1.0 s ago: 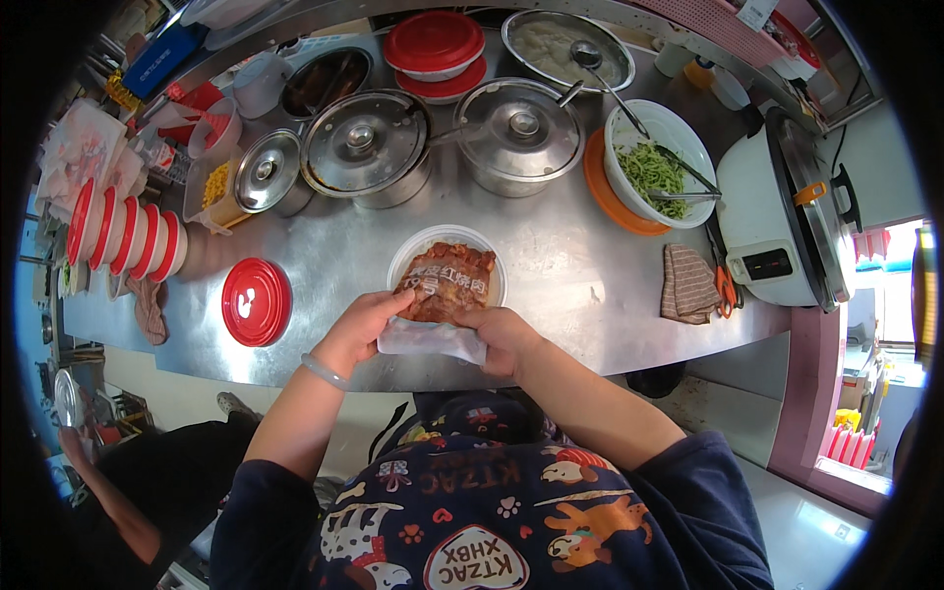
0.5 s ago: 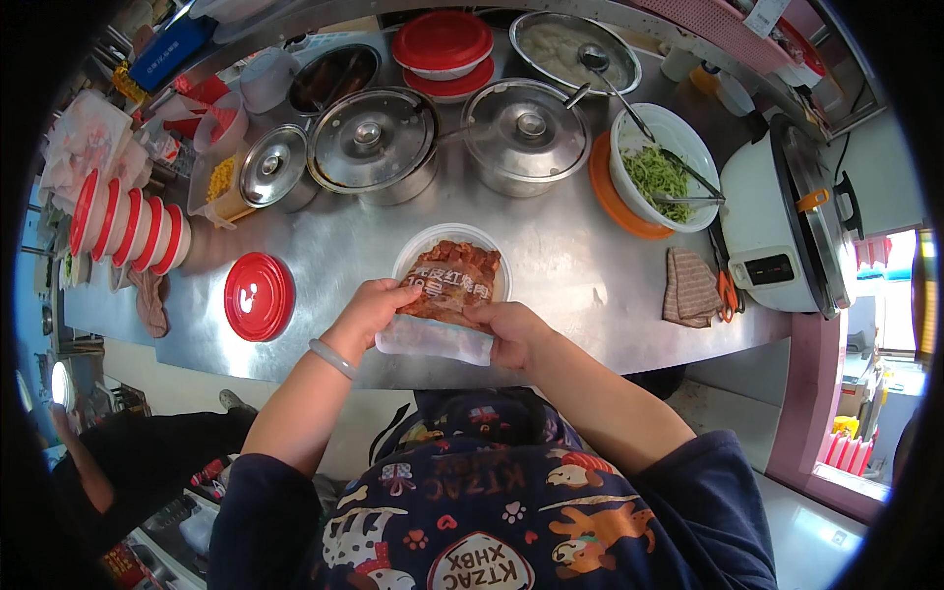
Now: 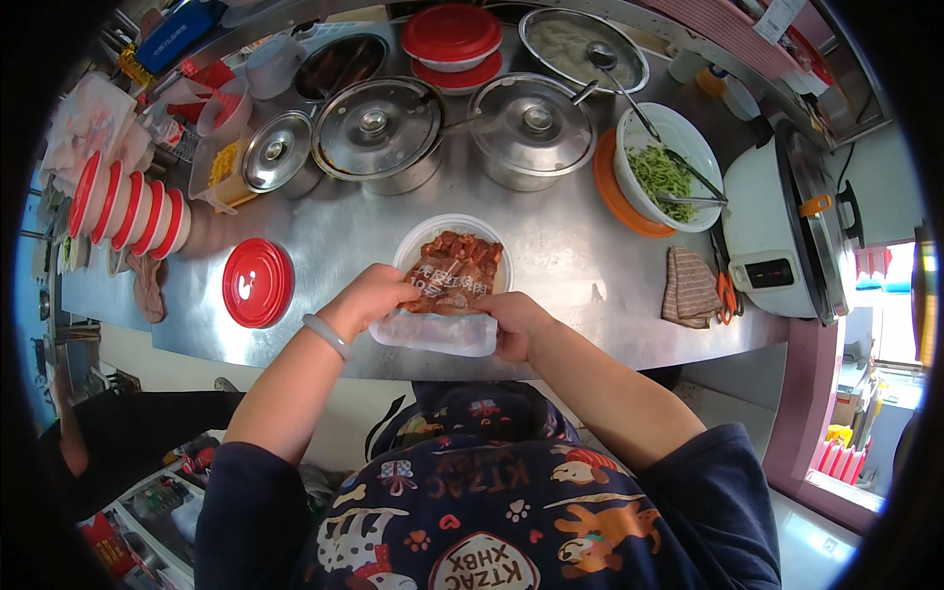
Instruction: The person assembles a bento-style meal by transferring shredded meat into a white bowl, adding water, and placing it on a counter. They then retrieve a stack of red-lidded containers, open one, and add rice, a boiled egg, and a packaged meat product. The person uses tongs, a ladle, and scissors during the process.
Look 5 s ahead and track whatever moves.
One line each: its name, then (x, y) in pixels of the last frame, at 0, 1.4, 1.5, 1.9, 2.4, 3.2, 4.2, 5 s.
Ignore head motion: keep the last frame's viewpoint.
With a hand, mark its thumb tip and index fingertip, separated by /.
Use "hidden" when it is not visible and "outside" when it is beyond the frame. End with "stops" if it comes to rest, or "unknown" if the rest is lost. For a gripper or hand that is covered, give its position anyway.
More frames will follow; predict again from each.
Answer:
clear plastic pouch of braised pork: (444, 295) (443, 317) (448, 312) (450, 297) (449, 296) (442, 303) (449, 301) (451, 304)
left hand: (422, 288)/(415, 298) (418, 293)/(418, 297) (422, 284)/(423, 290) (423, 266)/(421, 277) (421, 262)/(419, 270) (421, 265)/(421, 267) (416, 273)/(419, 277) (412, 342)/(429, 302)
right hand: (468, 294)/(460, 303) (462, 297)/(449, 304) (468, 289)/(456, 297) (478, 276)/(468, 284) (475, 274)/(462, 281) (468, 286)/(457, 290) (477, 283)/(460, 282) (462, 284)/(439, 280)

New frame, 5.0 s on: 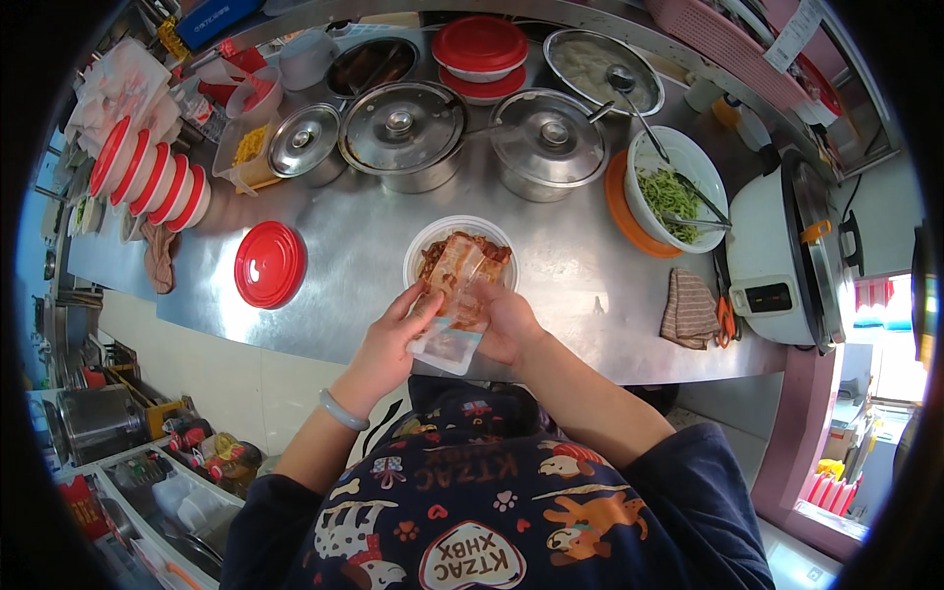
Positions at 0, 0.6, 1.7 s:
left hand: (416, 332)/(437, 295) (430, 327)/(426, 287) (437, 338)/(440, 358)
right hand: (470, 282)/(448, 277) (463, 281)/(449, 275) (436, 305)/(418, 318)

